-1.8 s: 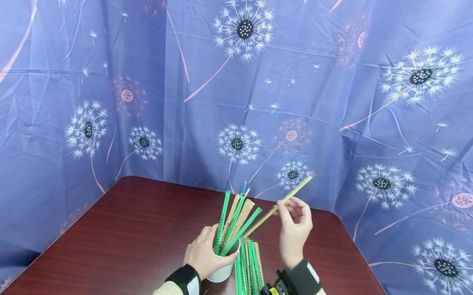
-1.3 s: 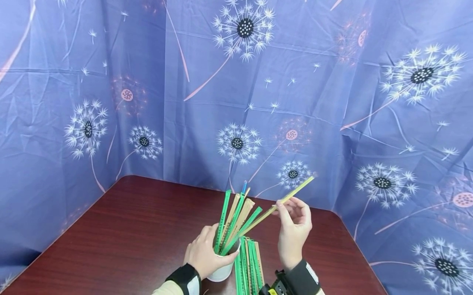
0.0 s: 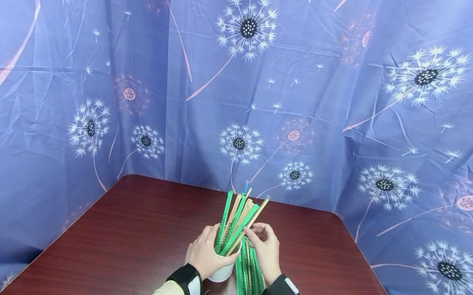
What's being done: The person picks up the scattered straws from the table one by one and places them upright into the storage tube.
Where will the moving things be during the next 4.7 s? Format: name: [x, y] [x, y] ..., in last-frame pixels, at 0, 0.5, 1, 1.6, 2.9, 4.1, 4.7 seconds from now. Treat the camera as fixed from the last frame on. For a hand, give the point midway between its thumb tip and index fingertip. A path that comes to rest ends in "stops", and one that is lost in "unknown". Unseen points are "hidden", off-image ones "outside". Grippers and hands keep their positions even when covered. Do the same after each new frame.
brown paper-wrapped straw: [261, 268] [261, 268] [262, 270] [269, 253] [254, 229] [243, 231] [243, 231]
right hand: [252, 226] [261, 245] [265, 262] [275, 230] [266, 215] [262, 235] [261, 264]

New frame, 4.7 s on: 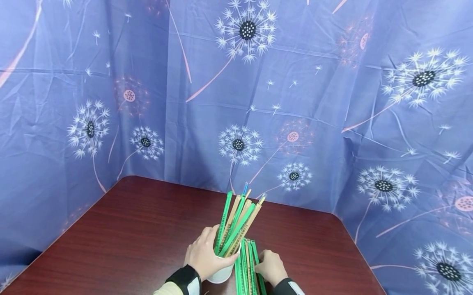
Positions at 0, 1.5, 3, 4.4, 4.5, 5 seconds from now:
green paper-wrapped straw: [259, 269] [268, 216] [243, 231] stops
bunch of brown and green wrapped straws: hidden hidden hidden [260, 258] [261, 255] [264, 229]
right hand: [260, 265] [279, 204] [256, 226] [264, 239] [266, 233] [278, 207]

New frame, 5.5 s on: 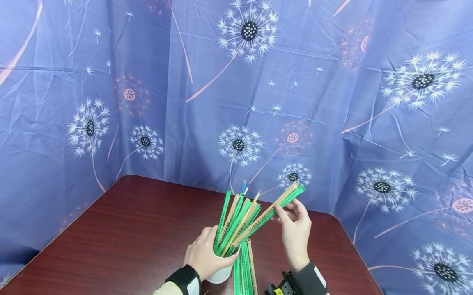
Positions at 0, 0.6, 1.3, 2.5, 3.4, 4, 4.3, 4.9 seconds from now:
bunch of brown and green wrapped straws: [268, 215] [248, 229] [242, 235] [243, 234] [243, 234] hidden hidden hidden
brown paper-wrapped straw: [252, 268] [252, 268] hidden [255, 268] [266, 230] [260, 223] [252, 228] [243, 232]
right hand: [284, 201] [259, 219] [248, 227] [258, 264] [276, 216] [273, 213] [264, 219] [248, 231]

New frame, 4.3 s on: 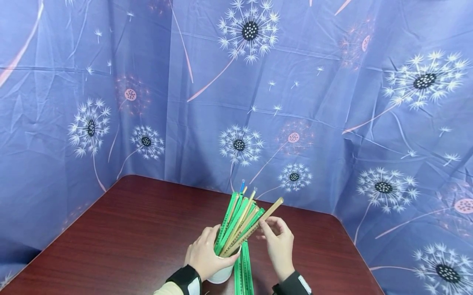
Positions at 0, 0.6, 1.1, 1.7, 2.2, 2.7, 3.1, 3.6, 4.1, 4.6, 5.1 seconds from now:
brown paper-wrapped straw: [253, 229] [244, 232] [242, 233] [244, 233] [244, 233] [244, 233] [244, 233] hidden hidden hidden hidden
green paper-wrapped straw: hidden hidden hidden [249, 268] [251, 268] [259, 260] [267, 233] [265, 219] [248, 231] [243, 233] [245, 233]
right hand: [264, 219] [249, 232] [247, 232] [253, 251] [253, 262] [264, 247] [276, 219] [277, 210] [255, 227] [245, 235] [249, 249]

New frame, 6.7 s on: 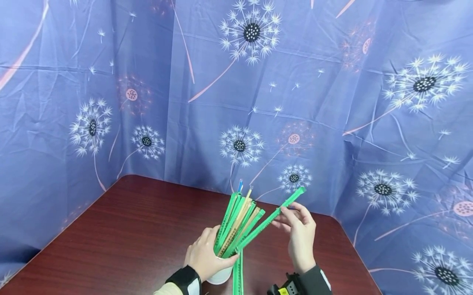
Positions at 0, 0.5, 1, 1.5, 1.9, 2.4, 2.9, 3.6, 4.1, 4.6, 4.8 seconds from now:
green paper-wrapped straw: [270, 220] [256, 226] [244, 233] [243, 233] [242, 231] hidden hidden hidden hidden hidden hidden
green straw in clear wrapper: hidden hidden [241, 270] [241, 270] [241, 270] [241, 270] [247, 266] [263, 240] [271, 219] [269, 218] [259, 225]
right hand: [286, 206] [271, 213] [251, 227] [248, 231] [248, 239] [242, 258] [248, 262] [268, 231] [277, 212] [275, 214] [264, 220]

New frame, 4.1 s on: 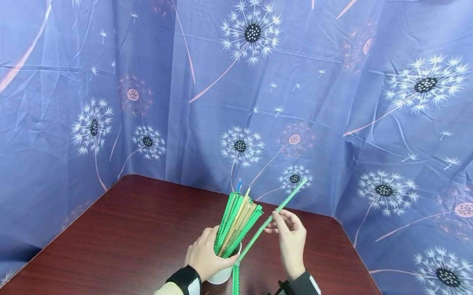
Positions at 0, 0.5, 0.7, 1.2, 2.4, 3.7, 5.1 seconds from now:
green straw in clear wrapper: [271, 219] [269, 218] [259, 225] [248, 230] stops
green paper-wrapped straw: [236, 278] [236, 278] [236, 278] [236, 278] [237, 275] [267, 238] [247, 232]
right hand: [277, 212] [275, 214] [265, 220] [247, 234] [241, 266] [273, 226] [247, 230]

